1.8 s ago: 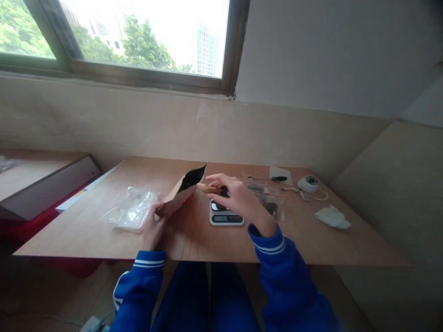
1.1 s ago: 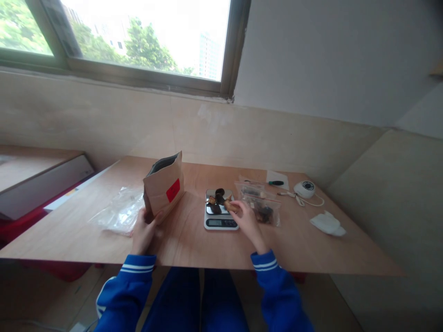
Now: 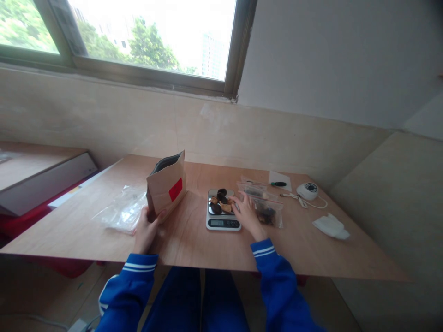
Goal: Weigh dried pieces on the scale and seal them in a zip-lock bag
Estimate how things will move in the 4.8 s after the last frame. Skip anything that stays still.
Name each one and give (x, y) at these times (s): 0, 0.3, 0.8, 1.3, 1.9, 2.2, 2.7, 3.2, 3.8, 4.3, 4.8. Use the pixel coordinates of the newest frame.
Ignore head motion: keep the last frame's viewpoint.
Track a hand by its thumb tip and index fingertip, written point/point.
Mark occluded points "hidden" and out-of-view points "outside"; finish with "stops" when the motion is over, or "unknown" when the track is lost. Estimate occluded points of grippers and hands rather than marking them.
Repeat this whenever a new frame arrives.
clear zip-lock bag: (125, 208) (125, 208) (125, 208) (125, 208) (125, 208) (125, 208) (125, 208) (127, 208) (210, 212) (193, 236) (186, 228)
rounded brown dried peel piece: (214, 199) (215, 199) (227, 190) (256, 234) stops
left hand: (164, 211)/(156, 205) (164, 211)/(157, 206) (164, 211)/(157, 206) (164, 212)/(157, 206) (162, 212)/(156, 206) (163, 211)/(158, 205) (153, 210)/(149, 201) (126, 215)/(128, 209) (212, 244)/(212, 225) (172, 232)/(174, 228) (175, 230)/(171, 226)
right hand: (234, 204)/(228, 197) (212, 202)/(214, 197) (226, 189)/(224, 187) (256, 237)/(253, 232) (258, 236)/(255, 231) (259, 236)/(257, 229) (263, 236)/(264, 227) (269, 237)/(266, 229) (223, 238)/(211, 228) (221, 233)/(213, 230) (216, 207)/(222, 196)

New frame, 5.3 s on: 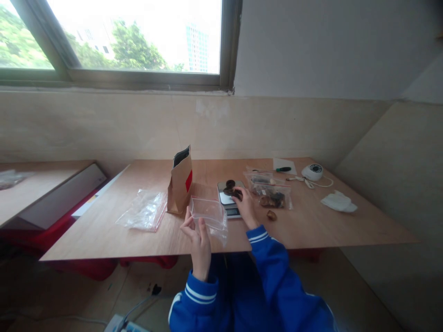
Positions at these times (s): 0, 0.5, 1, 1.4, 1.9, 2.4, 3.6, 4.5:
clear zip-lock bag: (208, 219) (212, 217) (213, 219) (204, 220) (200, 221) (201, 222) hidden (203, 228)
tan dried peel piece: (237, 196) (238, 189) (212, 200) (200, 217) (198, 219) hidden hidden hidden
flat dark dried peel piece: (228, 192) (227, 192) (216, 201) (209, 196) (209, 196) (201, 225) hidden hidden
curled dark dried peel piece: (230, 184) (230, 184) (230, 184) (230, 184) (230, 184) (228, 188) (206, 189) (203, 216)
left hand: (200, 219)/(196, 220) (204, 216)/(199, 216) (205, 219)/(199, 218) (192, 221)/(187, 221) (189, 224)/(182, 223) (189, 223)/(183, 222) unknown
right hand: (234, 196)/(234, 189) (239, 186)/(238, 187) (204, 204)/(204, 195) (215, 189)/(210, 189) (210, 197)/(207, 196) (222, 187)/(221, 178) (205, 196)/(202, 195) (219, 222)/(214, 218)

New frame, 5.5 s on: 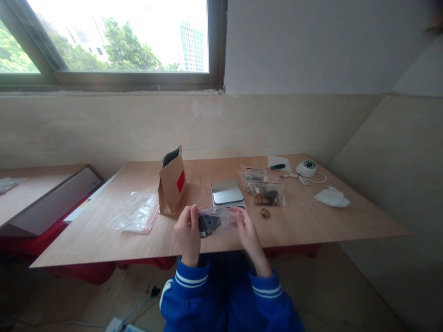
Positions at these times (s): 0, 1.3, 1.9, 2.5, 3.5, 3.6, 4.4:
clear zip-lock bag: (215, 221) (215, 227) (220, 230) (216, 228) stops
curled dark dried peel piece: (209, 222) (222, 225) (228, 227) (225, 227) (225, 225) (224, 224) (227, 227)
left hand: (197, 208)/(201, 219) (192, 215)/(194, 217) (194, 217)/(195, 219) (190, 218)/(190, 217) (193, 218)/(193, 219) (192, 218)/(193, 219) (197, 221)/(197, 221)
right hand: (237, 212)/(231, 209) (239, 212)/(233, 212) (248, 212)/(242, 213) (245, 213)/(240, 213) (244, 212)/(242, 212) (242, 213)/(240, 211) (240, 214)/(239, 214)

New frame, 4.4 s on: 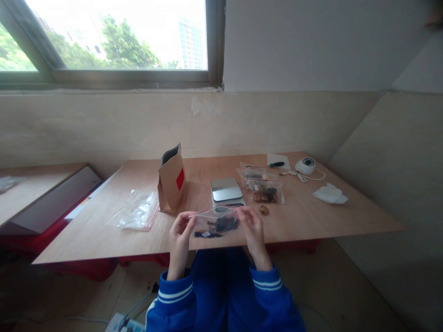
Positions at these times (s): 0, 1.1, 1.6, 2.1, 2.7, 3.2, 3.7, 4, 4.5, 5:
clear zip-lock bag: (215, 223) (212, 225) (216, 224) (220, 230) (221, 228) (225, 230) (223, 231) (224, 232) (221, 237) (220, 236)
curled dark dried peel piece: (226, 223) (223, 226) (227, 225) (230, 228) (229, 230) (234, 230) (231, 231) (232, 232) (226, 238) (225, 238)
left hand: (196, 217)/(196, 217) (192, 218)/(190, 218) (198, 219)/(197, 217) (200, 223)/(197, 223) (206, 221)/(203, 220) (208, 222)/(205, 221) (212, 221)/(210, 220) (211, 223)/(210, 223) (213, 226)/(212, 225) (213, 226)/(212, 227)
right hand: (239, 211)/(237, 211) (233, 215)/(231, 212) (237, 212)/(235, 213) (241, 213)/(239, 216) (235, 216)/(232, 215) (238, 215)/(238, 219) (232, 216)/(231, 219) (232, 217)/(231, 220) (228, 223)/(224, 220) (225, 222)/(225, 227)

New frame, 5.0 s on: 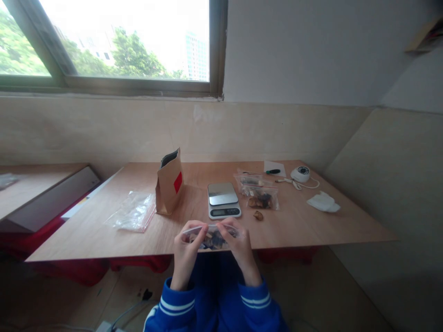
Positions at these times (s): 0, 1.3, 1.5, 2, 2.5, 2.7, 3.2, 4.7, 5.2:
kraft paper pouch with red label: (170, 184) (170, 184) (170, 184) (170, 184) (170, 184) (170, 184) hidden (195, 200) (195, 201)
clear zip-lock bag: (212, 237) (206, 233) (226, 220) (266, 198) (261, 195) (262, 200) stops
rounded brown dried peel piece: (258, 216) (258, 216) (258, 216) (258, 216) (258, 216) (258, 216) (242, 211) hidden hidden
curled dark dried peel piece: (217, 239) (209, 237) (231, 223) (267, 200) (264, 196) (266, 204) (263, 197) stops
left hand: (207, 228)/(206, 229) (191, 221)/(198, 217) (182, 219)/(192, 212) (164, 226)/(170, 223) (171, 225)/(176, 224) (172, 224)/(171, 220) unknown
right hand: (219, 225)/(218, 229) (215, 227)/(211, 219) (238, 216)/(242, 212) (271, 193)/(289, 191) (260, 196)/(269, 191) (259, 205)/(266, 199) (242, 210)/(237, 210) unknown

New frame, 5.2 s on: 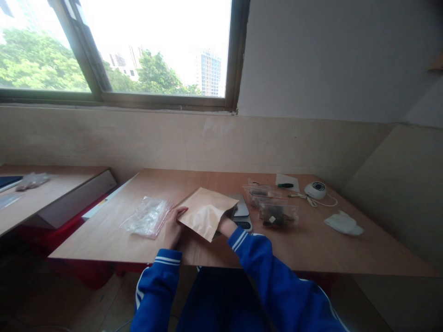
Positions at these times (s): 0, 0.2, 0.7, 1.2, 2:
kraft paper pouch with red label: (207, 211) (208, 212) (204, 208) (201, 198) (196, 194)
small brown dried peel piece: hidden hidden hidden (226, 195) (233, 204)
left hand: (183, 221)/(186, 209) (184, 221)/(187, 210) (184, 221)/(186, 208) (188, 215)/(184, 207) (187, 213)/(183, 206)

